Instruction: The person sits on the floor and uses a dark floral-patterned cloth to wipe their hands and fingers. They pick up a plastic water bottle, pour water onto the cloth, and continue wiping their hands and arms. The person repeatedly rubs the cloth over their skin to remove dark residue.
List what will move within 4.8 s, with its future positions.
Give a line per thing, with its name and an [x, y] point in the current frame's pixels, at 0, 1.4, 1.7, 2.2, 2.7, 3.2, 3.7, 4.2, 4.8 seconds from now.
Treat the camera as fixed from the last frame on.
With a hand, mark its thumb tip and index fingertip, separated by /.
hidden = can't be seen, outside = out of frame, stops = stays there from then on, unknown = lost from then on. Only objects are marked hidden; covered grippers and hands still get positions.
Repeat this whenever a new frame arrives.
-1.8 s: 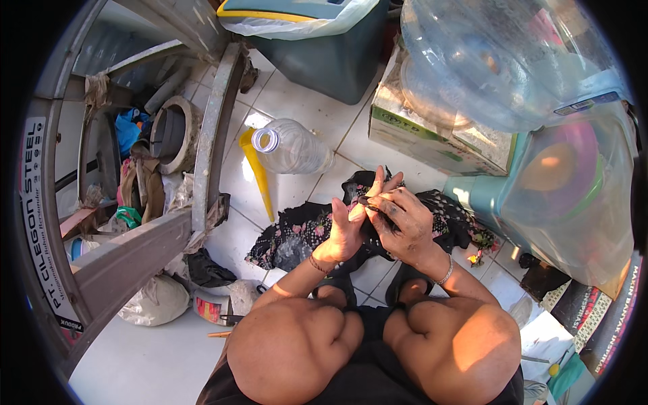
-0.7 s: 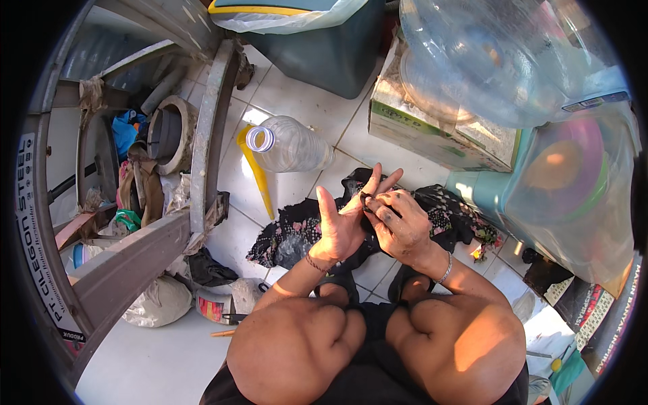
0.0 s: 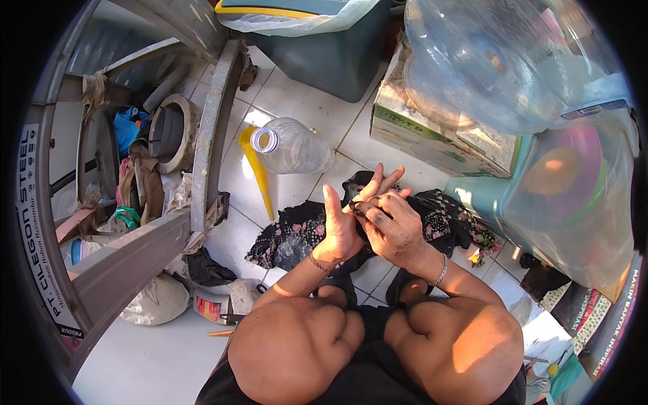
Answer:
small dark floral rag: [367, 211] [390, 194] [381, 202] [398, 184] [401, 182] [385, 190] [397, 186] [404, 194] [403, 188]
left hand: [307, 188]/[386, 163] [309, 181]/[385, 166] [315, 175]/[385, 164] [324, 180]/[389, 170] [332, 184]/[392, 174] [394, 253]/[380, 172] [395, 247]/[384, 177] [376, 220]/[385, 186] [380, 223]/[387, 186]
right hand: [369, 205]/[368, 194] [379, 185]/[383, 176] [370, 192]/[376, 180] [381, 179]/[387, 169] [386, 172]/[391, 164] [378, 200]/[382, 187] [384, 195]/[387, 182] [392, 195]/[395, 183] [387, 198]/[394, 184]

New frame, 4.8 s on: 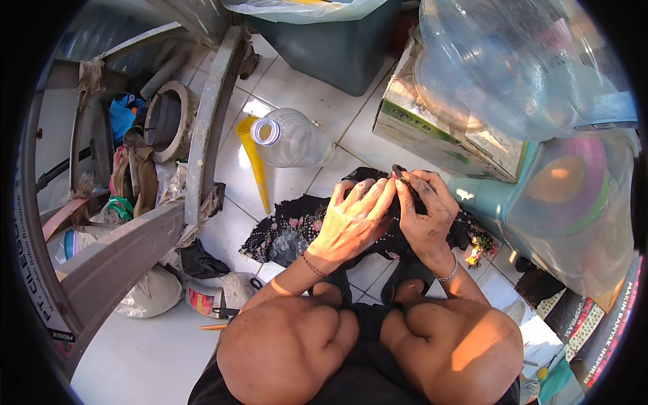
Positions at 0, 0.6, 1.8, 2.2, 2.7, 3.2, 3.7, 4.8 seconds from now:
small dark floral rag: [407, 187] [376, 196] [387, 208] [387, 205] [382, 202] [393, 202] [407, 203] [415, 212]
left hand: [380, 221]/[390, 184] [364, 198]/[369, 203] [363, 189]/[366, 203] [364, 191]/[374, 198] [368, 208]/[373, 191] [367, 202]/[381, 191] [388, 226]/[387, 228] [392, 222]/[389, 206]
right hand: [390, 196]/[397, 182] [376, 217]/[373, 200] [379, 212]/[385, 202] [378, 210]/[387, 200] [370, 210]/[378, 198] [377, 211]/[388, 198] [406, 217]/[409, 208] [421, 215]/[420, 201]

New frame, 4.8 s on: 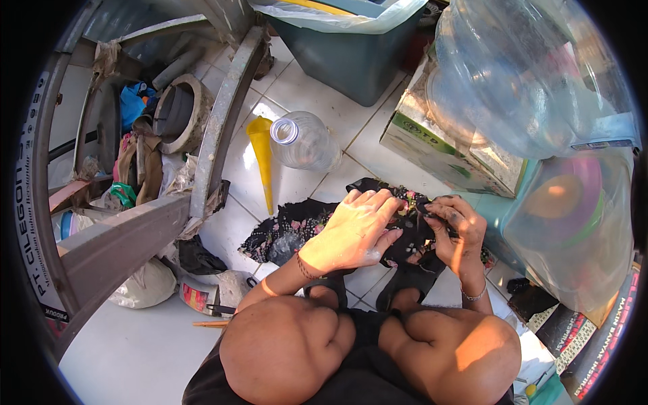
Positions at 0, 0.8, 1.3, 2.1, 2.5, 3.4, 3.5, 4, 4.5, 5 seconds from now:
small dark floral rag: [417, 221] [399, 213] [380, 218] [383, 224] [373, 225] [364, 236] [366, 234] [370, 224] [428, 206] [428, 199]
left hand: [394, 230]/[392, 214] [379, 216]/[375, 212] [376, 216]/[375, 211] [374, 225]/[371, 218] [372, 220]/[369, 213] [371, 213]/[363, 213] [373, 214]/[365, 213] [374, 222]/[370, 215] [390, 216]/[397, 192] [392, 218]/[403, 192]
right hand: [422, 224]/[423, 210] [385, 221]/[389, 211] [379, 225]/[385, 214] [384, 226]/[388, 212] [370, 240]/[370, 228] [363, 251]/[361, 241] [368, 239]/[367, 229] [378, 227]/[376, 216] [433, 189]/[436, 180] [428, 192]/[437, 175]

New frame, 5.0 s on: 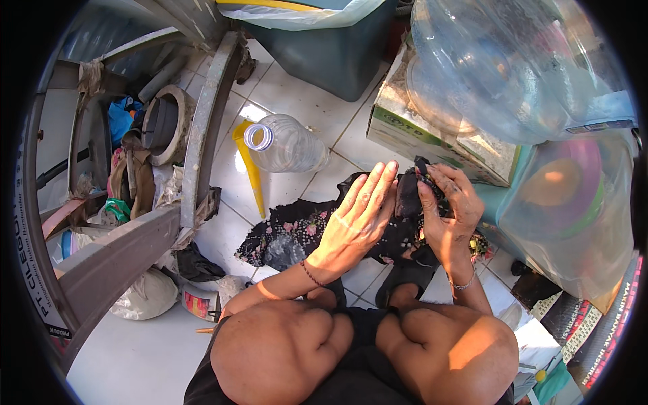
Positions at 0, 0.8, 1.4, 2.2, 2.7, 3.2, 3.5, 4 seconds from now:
small dark floral rag: [417, 194] [409, 197] [411, 206] [392, 203] [426, 178] [427, 180] [395, 194] [393, 194]
left hand: [383, 215]/[392, 187] [381, 228]/[388, 205] [382, 235]/[386, 218] [383, 229]/[390, 207] [382, 213]/[393, 188] [377, 214]/[389, 200] [376, 219]/[385, 202] [381, 224]/[386, 198]
right hand: [417, 186]/[424, 169] [407, 192]/[409, 178] [408, 189]/[412, 183] [386, 219]/[383, 204] [415, 187]/[421, 166] [429, 184]/[439, 165] [392, 211]/[390, 186] [390, 212]/[382, 196]

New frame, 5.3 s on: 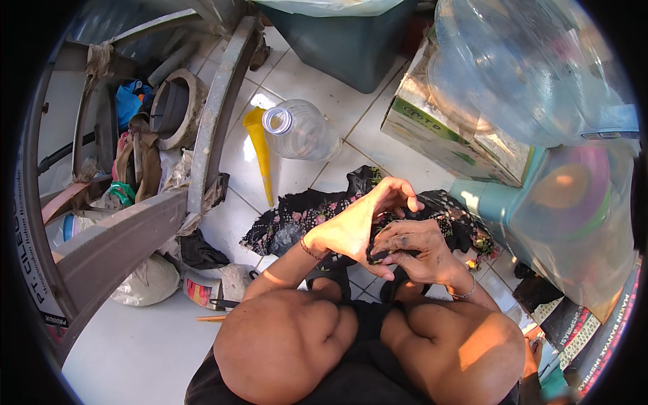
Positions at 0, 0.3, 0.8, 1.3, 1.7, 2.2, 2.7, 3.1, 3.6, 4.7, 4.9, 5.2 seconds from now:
small dark floral rag: [383, 235] [377, 232] [374, 232] [378, 201] [413, 209] [379, 204] [386, 210] [405, 234] [379, 199] [392, 214] [421, 207] [421, 192]
left hand: [389, 280]/[414, 194] [386, 278]/[415, 190] [380, 271]/[415, 176] [378, 269]/[412, 169] [378, 264]/[400, 172] [389, 258]/[404, 155] [367, 275]/[402, 148] [336, 218]/[387, 141] [317, 149]/[387, 135] [325, 149]/[378, 132] [328, 147]/[373, 128] [409, 198]/[393, 150]
right hand: [384, 258]/[376, 250] [380, 241]/[375, 228] [375, 246]/[368, 235] [379, 229]/[375, 214] [420, 220]/[415, 205] [373, 233]/[369, 219] [391, 229]/[388, 210] [408, 237]/[405, 226] [386, 206]/[385, 192] [378, 228]/[384, 218] [410, 207]/[418, 188] [424, 205]/[433, 173]

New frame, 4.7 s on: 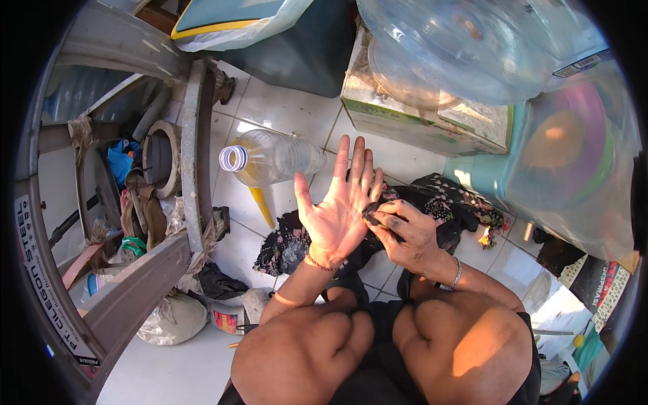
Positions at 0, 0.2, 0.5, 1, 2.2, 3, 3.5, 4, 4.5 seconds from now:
small dark floral rag: [377, 215] [405, 199] [400, 186] [390, 199] [370, 224] [376, 213] [363, 224] [376, 199] [392, 168]
left hand: [293, 169]/[343, 136] [294, 166]/[337, 133] [388, 195]/[362, 149] [375, 188]/[374, 177] [289, 167]/[328, 129] [299, 169]/[346, 133] [307, 173]/[364, 150] [303, 175]/[358, 148] [315, 176]/[375, 158]
right hand: [367, 230]/[368, 220] [393, 203]/[398, 181] [406, 198]/[410, 162] [398, 206]/[400, 174] [373, 226]/[377, 217] [366, 228]/[369, 218] [361, 232]/[357, 220] [371, 206]/[370, 197] [378, 175]/[382, 166]

